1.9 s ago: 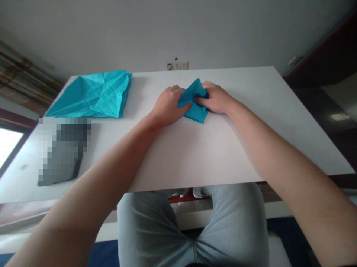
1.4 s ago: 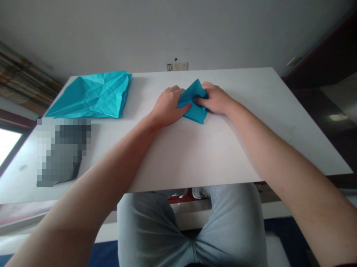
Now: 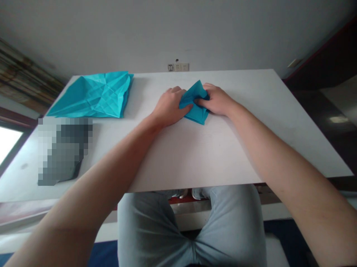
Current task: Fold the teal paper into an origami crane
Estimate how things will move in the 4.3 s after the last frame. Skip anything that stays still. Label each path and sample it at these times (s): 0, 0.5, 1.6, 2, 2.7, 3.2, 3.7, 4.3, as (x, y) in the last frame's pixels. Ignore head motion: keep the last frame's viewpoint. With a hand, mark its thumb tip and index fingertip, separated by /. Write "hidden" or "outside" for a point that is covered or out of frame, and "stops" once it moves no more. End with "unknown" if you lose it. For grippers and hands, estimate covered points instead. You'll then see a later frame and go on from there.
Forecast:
left hand: (187, 107)/(187, 102) (188, 107)/(189, 102) (188, 107)/(188, 102) (188, 107)/(188, 102) (185, 105)/(187, 101) (182, 103)/(185, 102) (182, 98)/(184, 102) (186, 106)/(183, 103)

